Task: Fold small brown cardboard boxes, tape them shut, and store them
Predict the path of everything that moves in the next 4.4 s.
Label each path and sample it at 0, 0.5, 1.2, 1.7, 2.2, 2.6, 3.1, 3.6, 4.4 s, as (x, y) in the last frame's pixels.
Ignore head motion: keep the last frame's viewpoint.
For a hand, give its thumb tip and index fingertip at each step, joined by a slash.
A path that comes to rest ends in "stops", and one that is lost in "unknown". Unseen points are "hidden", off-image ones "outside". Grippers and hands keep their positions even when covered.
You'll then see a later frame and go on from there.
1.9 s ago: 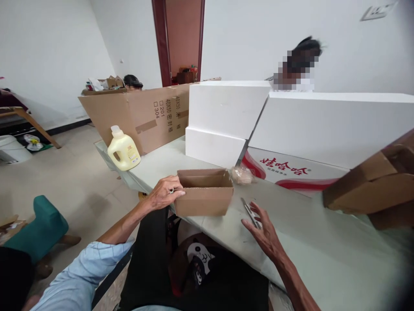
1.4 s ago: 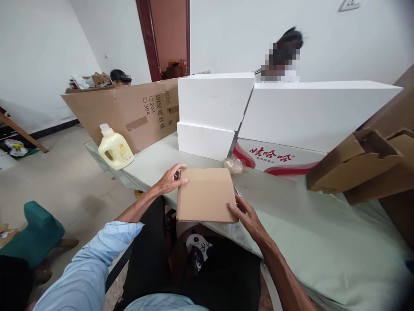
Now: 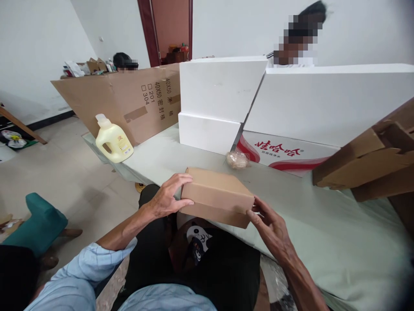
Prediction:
small brown cardboard box: (216, 198) (215, 184) (213, 181) (211, 185) (213, 187) (214, 189) (213, 191) (212, 190) (214, 187)
white utility knife: (253, 202) (253, 202) (264, 170) (207, 176) (205, 179) (209, 179) (215, 178) (213, 180) (247, 182)
left hand: (194, 201)/(195, 183) (191, 202)/(196, 170) (188, 195)/(195, 173) (189, 203)/(191, 181) (186, 204)/(190, 186) (186, 205)/(192, 185) (187, 207)/(191, 189) (186, 204)/(190, 190) (185, 202)/(191, 185)
right hand: (246, 208)/(245, 195) (249, 179)/(241, 179) (268, 184)/(265, 186) (238, 186)/(239, 194) (235, 185)/(239, 193) (233, 183)/(234, 186) (233, 183)/(234, 184) (228, 180)/(231, 184) (261, 183)/(267, 186)

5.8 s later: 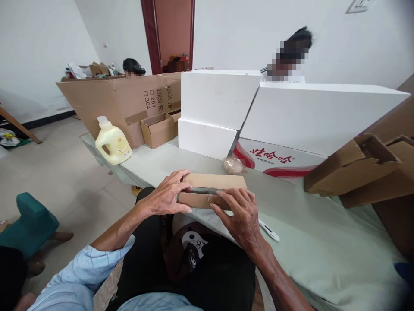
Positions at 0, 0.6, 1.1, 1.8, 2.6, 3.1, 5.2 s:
small brown cardboard box: (210, 190) (213, 186) (218, 188) (214, 198) (216, 209) (215, 209) (221, 204)
left hand: (188, 210)/(190, 194) (211, 190)/(212, 187) (215, 186)/(216, 187) (203, 186)/(201, 192) (219, 206)/(213, 199) (218, 183)/(209, 187) unknown
right hand: (214, 200)/(215, 196) (214, 192)/(213, 187) (227, 188)/(219, 185) (229, 204)/(224, 202) (228, 213)/(242, 197) (228, 215)/(231, 202) (233, 218)/(234, 205)

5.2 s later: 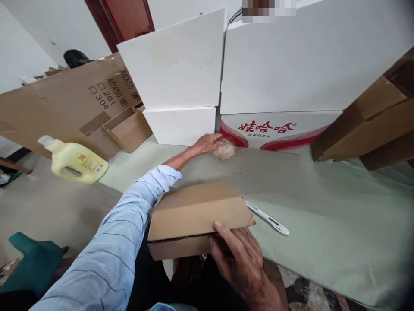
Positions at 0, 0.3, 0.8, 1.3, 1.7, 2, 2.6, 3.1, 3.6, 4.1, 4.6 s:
small brown cardboard box: (197, 220) (190, 218) (175, 200) (180, 197) (180, 204) (176, 199) (182, 209) (183, 208) (186, 200) (175, 210) (176, 217)
right hand: (217, 235)/(211, 222) (211, 218)/(204, 204) (199, 191)/(194, 172) (195, 214)/(201, 225) (195, 225)/(205, 236) (199, 227)/(204, 238) (202, 236)/(199, 230) (221, 228)/(224, 207) (221, 213)/(231, 188) (211, 248)/(214, 190) (225, 252)/(235, 200)

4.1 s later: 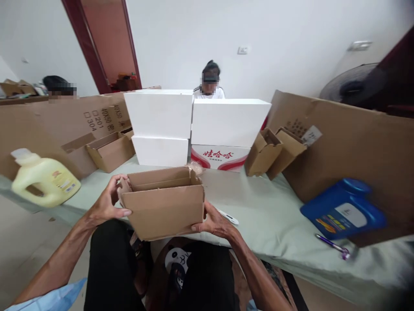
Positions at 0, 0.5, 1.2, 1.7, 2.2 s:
small brown cardboard box: (165, 206) (165, 212) (265, 181) (394, 176) (349, 168)
left hand: (132, 211)/(127, 180) (133, 196)/(145, 177) (158, 185)/(158, 183) (147, 199)/(146, 198) (148, 202)/(148, 202)
right hand: (191, 229)/(191, 192) (200, 230)/(204, 199) (281, 223)/(283, 241) (366, 215)/(360, 230) (331, 205)/(329, 218)

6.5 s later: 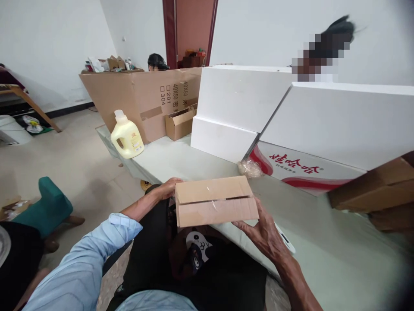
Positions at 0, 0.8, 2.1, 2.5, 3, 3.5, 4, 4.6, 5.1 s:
small brown cardboard box: (215, 202) (220, 195) (226, 203) (226, 203) (220, 199) (223, 201) (219, 203) stops
white utility knife: (285, 239) (273, 221) (234, 202) (241, 202) (290, 217) (274, 241) stops
left hand: (188, 184)/(184, 186) (193, 211)/(187, 186) (195, 221)/(196, 188) (195, 221)/(197, 187) (191, 215)/(193, 182) (193, 216)/(199, 182) stops
right hand: (233, 215)/(241, 190) (280, 227)/(279, 230) (255, 205)/(253, 205) (257, 205)/(253, 203) (291, 222)/(293, 223) (261, 193)/(262, 182) (230, 189)/(225, 182) (239, 193)/(227, 192) (236, 200)/(225, 182)

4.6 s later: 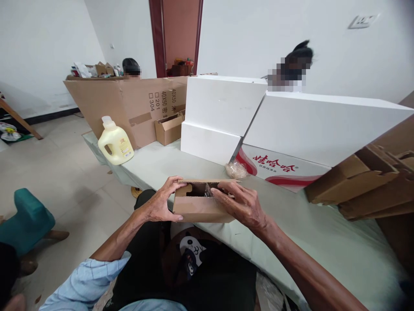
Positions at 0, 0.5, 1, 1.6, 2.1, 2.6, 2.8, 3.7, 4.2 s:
small brown cardboard box: (206, 202) (206, 202) (203, 201) (199, 197) (200, 195) (207, 195) (206, 195) (208, 196) (205, 192)
left hand: (181, 218)/(187, 185) (182, 218)/(188, 186) (182, 213)/(188, 191) (175, 204)/(179, 186) (176, 203)/(180, 185) (178, 209)/(186, 179) (177, 214)/(187, 177) (174, 208)/(189, 175) (183, 186)/(168, 160)
right hand: (223, 192)/(212, 192) (220, 199)/(211, 183) (209, 211)/(204, 217) (256, 165)/(257, 170) (238, 168)/(241, 167) (238, 166)/(238, 167) (246, 163)/(243, 164) (229, 217)/(231, 197) (229, 201)/(241, 185)

